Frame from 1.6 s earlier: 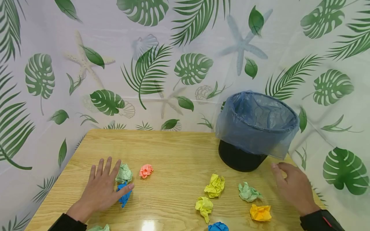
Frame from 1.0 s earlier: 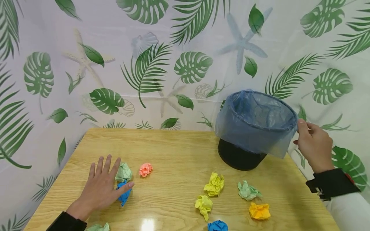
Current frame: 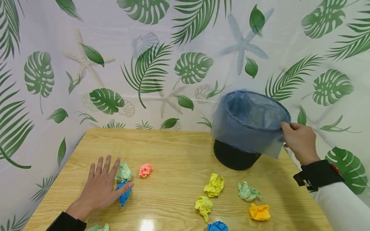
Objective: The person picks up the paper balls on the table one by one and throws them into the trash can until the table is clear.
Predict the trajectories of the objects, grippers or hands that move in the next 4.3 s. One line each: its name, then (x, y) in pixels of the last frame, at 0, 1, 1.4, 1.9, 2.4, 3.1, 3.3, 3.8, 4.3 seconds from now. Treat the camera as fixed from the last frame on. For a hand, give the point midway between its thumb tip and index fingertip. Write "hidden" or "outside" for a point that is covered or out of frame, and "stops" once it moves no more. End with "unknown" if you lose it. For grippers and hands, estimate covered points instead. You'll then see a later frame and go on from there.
black trash can with blue liner: (247, 129) (216, 127) (205, 125) (192, 124) (184, 124) stops
right hand: (279, 125) (248, 122) (236, 117) (223, 116) (215, 115) (225, 126) (223, 141) (214, 170) (215, 180)

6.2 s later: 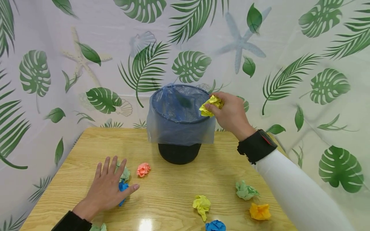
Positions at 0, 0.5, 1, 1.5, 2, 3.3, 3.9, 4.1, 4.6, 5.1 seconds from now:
yellow paper ball: (211, 106) (196, 104) hidden hidden hidden hidden hidden hidden hidden hidden
light green paper ball: (125, 173) (125, 173) (125, 173) (125, 173) (125, 173) (124, 171) (126, 163) (129, 154) (134, 132) (146, 109)
right hand: (212, 103) (199, 101) (196, 101) (206, 114) (217, 145) (219, 162) (220, 162) unknown

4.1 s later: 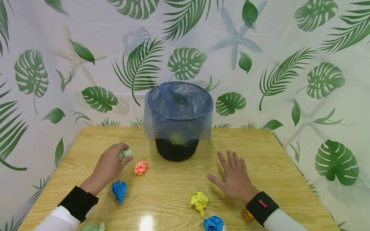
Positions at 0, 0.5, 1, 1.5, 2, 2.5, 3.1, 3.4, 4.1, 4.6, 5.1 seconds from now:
light green paper ball: (125, 153) (130, 131) (140, 107) (155, 96) (166, 99) hidden hidden hidden hidden hidden hidden
left hand: (141, 150) (145, 129) (155, 109) (169, 99) (178, 103) (182, 105) (170, 108) (159, 119) (151, 144) (147, 151) (144, 153)

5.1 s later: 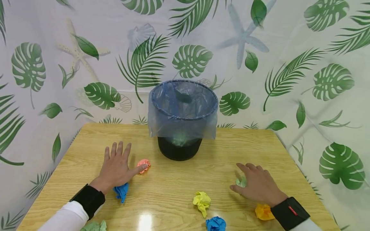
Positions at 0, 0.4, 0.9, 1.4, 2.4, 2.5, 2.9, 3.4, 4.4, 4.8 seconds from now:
light green paper ball: (242, 184) (244, 186) (242, 189) (236, 161) (216, 99) (210, 96) (194, 98) hidden hidden hidden
right hand: (234, 171) (239, 181) (242, 185) (237, 160) (220, 102) (214, 100) (199, 101) (196, 103) (222, 125) (226, 145)

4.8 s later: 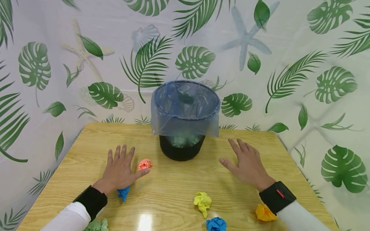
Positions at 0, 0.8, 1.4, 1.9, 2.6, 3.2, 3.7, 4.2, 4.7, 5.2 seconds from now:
orange paper ball: (265, 213) (265, 213) (265, 213) (257, 207) (243, 171) (244, 129) (230, 101) (206, 91) (196, 100) (185, 143)
right hand: (227, 146) (240, 177) (248, 198) (257, 201) (243, 169) (241, 129) (231, 104) (210, 95) (201, 103) (206, 102)

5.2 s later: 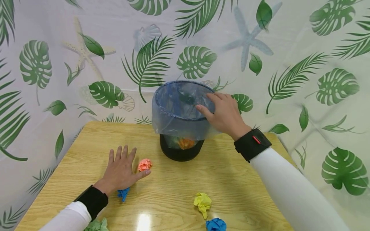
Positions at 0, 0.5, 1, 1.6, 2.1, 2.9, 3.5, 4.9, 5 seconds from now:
coral pink paper ball: (145, 165) (145, 165) (145, 165) (145, 165) (145, 165) (148, 167) (143, 144) (172, 98) (175, 99)
right hand: (207, 103) (220, 119) (225, 142) (225, 157) unknown

